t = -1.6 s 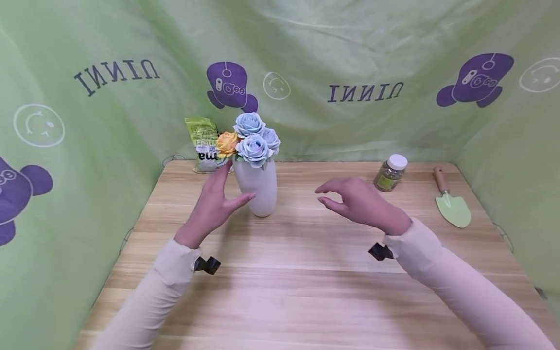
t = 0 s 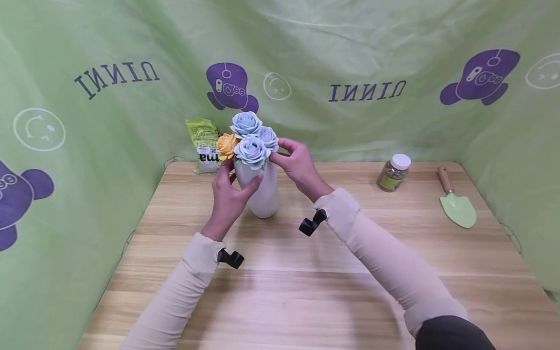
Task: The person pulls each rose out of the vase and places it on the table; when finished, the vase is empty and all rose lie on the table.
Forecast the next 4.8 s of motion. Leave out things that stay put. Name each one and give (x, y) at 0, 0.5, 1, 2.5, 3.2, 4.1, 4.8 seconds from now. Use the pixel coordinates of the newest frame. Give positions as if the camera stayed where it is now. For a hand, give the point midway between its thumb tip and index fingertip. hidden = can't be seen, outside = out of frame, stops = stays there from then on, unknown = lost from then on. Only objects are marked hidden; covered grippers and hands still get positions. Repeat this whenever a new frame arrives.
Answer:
light blue rose: (269, 139) (265, 138) (268, 135) (280, 125) (279, 123) (278, 120) (291, 116)
right hand: (267, 149) (264, 145) (266, 143) (284, 126) (282, 123) (282, 121) (295, 117)

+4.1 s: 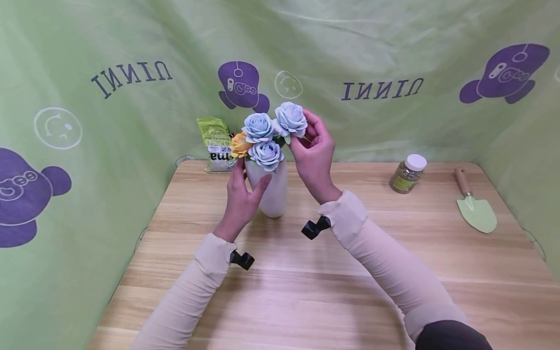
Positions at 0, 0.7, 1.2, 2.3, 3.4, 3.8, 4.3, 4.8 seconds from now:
light blue rose: (290, 120) (303, 116) (311, 117) (324, 141) (360, 132) (368, 126) (375, 120) (384, 118)
right hand: (294, 120) (307, 117) (314, 117) (325, 143) (356, 133) (364, 128) (370, 122) (376, 118)

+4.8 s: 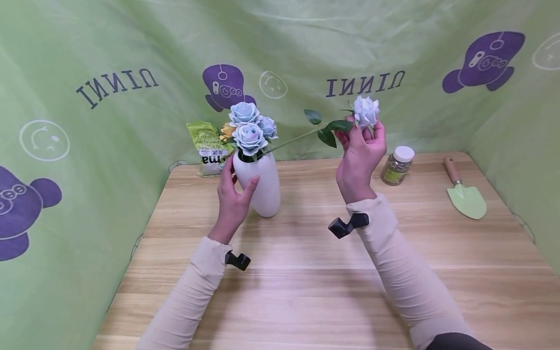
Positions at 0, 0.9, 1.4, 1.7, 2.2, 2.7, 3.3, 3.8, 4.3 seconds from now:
light blue rose: (365, 111) (387, 106) (401, 108) (390, 109) (334, 145) (313, 182) (308, 193) stops
right hand: (357, 112) (379, 107) (391, 112) (383, 113) (339, 151) (318, 188) (312, 199) (313, 199) (317, 197)

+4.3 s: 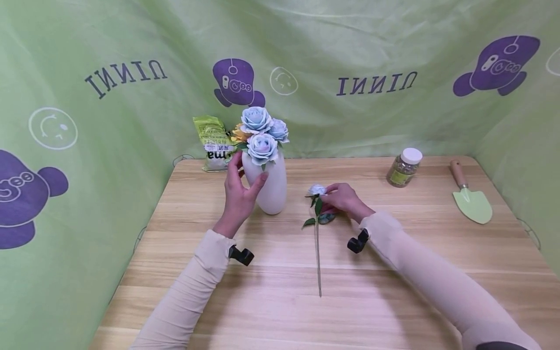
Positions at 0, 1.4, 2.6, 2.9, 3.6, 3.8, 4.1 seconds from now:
light blue rose: (317, 192) (318, 237) stops
right hand: (323, 196) (312, 142) (279, 132) (279, 130) stops

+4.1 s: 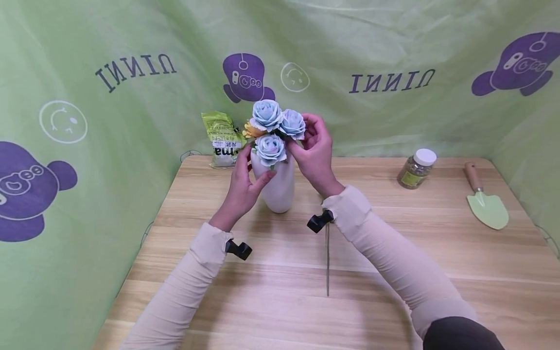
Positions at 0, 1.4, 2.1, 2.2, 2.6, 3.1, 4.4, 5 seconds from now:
light blue rose: (292, 124) (289, 112) (295, 114) (297, 116) (296, 121) (296, 120) (299, 123) (316, 123)
right hand: (292, 127) (285, 115) (294, 114) (295, 116) (293, 122) (294, 122) (295, 125) (311, 124)

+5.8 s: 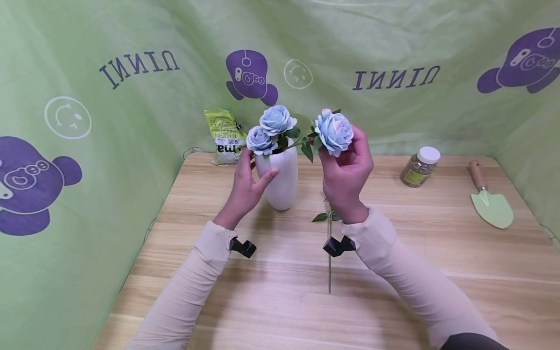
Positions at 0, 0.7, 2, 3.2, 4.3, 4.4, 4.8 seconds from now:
light blue rose: (334, 132) (380, 114) (409, 113) (409, 128) (357, 185) (356, 186) (351, 187)
right hand: (329, 131) (368, 111) (397, 112) (401, 135) (359, 193) (357, 194) (352, 197)

